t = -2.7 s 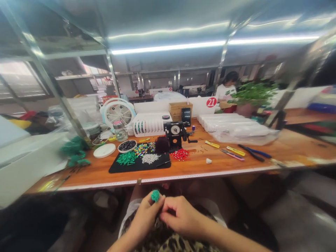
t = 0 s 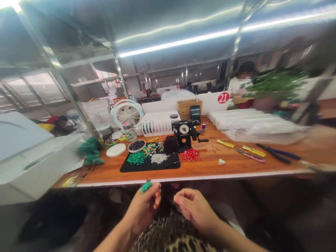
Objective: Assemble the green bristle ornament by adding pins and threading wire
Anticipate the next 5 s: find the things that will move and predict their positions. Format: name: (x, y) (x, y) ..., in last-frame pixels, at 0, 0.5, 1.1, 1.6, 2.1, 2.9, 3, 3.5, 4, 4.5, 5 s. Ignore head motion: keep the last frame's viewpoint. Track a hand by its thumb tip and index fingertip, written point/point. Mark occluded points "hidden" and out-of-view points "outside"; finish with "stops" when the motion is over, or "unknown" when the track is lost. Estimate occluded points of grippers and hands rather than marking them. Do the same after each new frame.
green bristle ornament: (146, 187) (150, 200) (152, 203) (152, 202) (162, 203) (156, 199) (156, 199) (157, 198) (164, 205) (115, 174) (113, 160)
left hand: (158, 179)/(157, 187) (162, 194)/(166, 199) (167, 196)/(168, 206) (165, 194)/(164, 216) (170, 209)/(164, 210) (167, 199)/(162, 211) (166, 199)/(162, 212) (167, 199)/(163, 213) (171, 205)/(169, 212) (128, 170)/(127, 176) (159, 194)/(158, 193)
right hand: (174, 195)/(177, 205) (168, 207)/(173, 213) (166, 200)/(171, 212) (169, 203)/(171, 211) (169, 201)/(170, 207) (172, 207)/(173, 216) (171, 207)/(173, 216) (170, 206)/(173, 216) (167, 204)/(171, 219) (178, 211)/(184, 221) (177, 202)/(179, 211)

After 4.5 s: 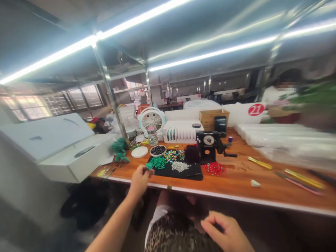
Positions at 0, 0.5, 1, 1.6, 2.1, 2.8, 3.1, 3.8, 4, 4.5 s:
green bristle ornament: (144, 170) (142, 158) stops
pink-handled thread snips: (299, 183) (299, 183) (299, 183) (299, 183) (292, 167) (207, 206) (210, 207) (312, 185) stops
left hand: (153, 169)/(152, 175) (182, 199)/(180, 198) (189, 200)/(184, 205) (194, 181)/(188, 182) (190, 184)/(186, 182) (191, 193)/(188, 196) (191, 193)/(189, 197) (192, 189)/(189, 189) (197, 190)/(193, 189) (149, 144)/(148, 145)
right hand: (202, 222)/(208, 235) (201, 212)/(203, 222) (208, 232)/(203, 233) (242, 170)/(240, 171) (289, 171)/(286, 172) (205, 199)/(204, 221) (205, 197)/(204, 218) (253, 173)/(253, 170) (207, 197)/(201, 182) (210, 185)/(211, 191)

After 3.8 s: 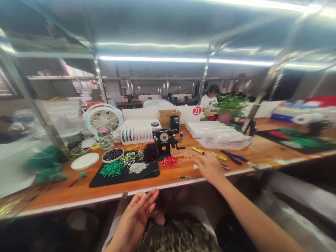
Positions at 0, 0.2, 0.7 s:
left hand: (148, 195)/(145, 196) (152, 194)/(148, 194) (97, 154)/(95, 156)
right hand: (195, 163)/(195, 161) (161, 198)/(157, 184) (165, 184)/(166, 189)

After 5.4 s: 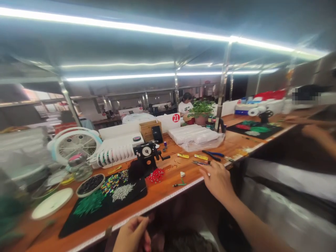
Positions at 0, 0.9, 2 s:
left hand: (153, 217)/(150, 232) (94, 188)/(95, 194) (130, 172)/(128, 174)
right hand: (200, 170)/(198, 167) (154, 198)/(158, 204) (154, 199)/(156, 204)

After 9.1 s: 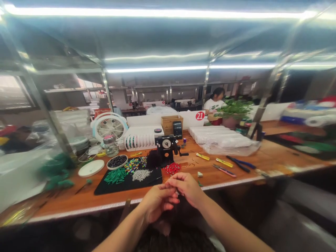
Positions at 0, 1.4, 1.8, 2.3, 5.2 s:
left hand: (177, 190)/(176, 190) (170, 177)/(165, 187) (168, 177)/(165, 186) unknown

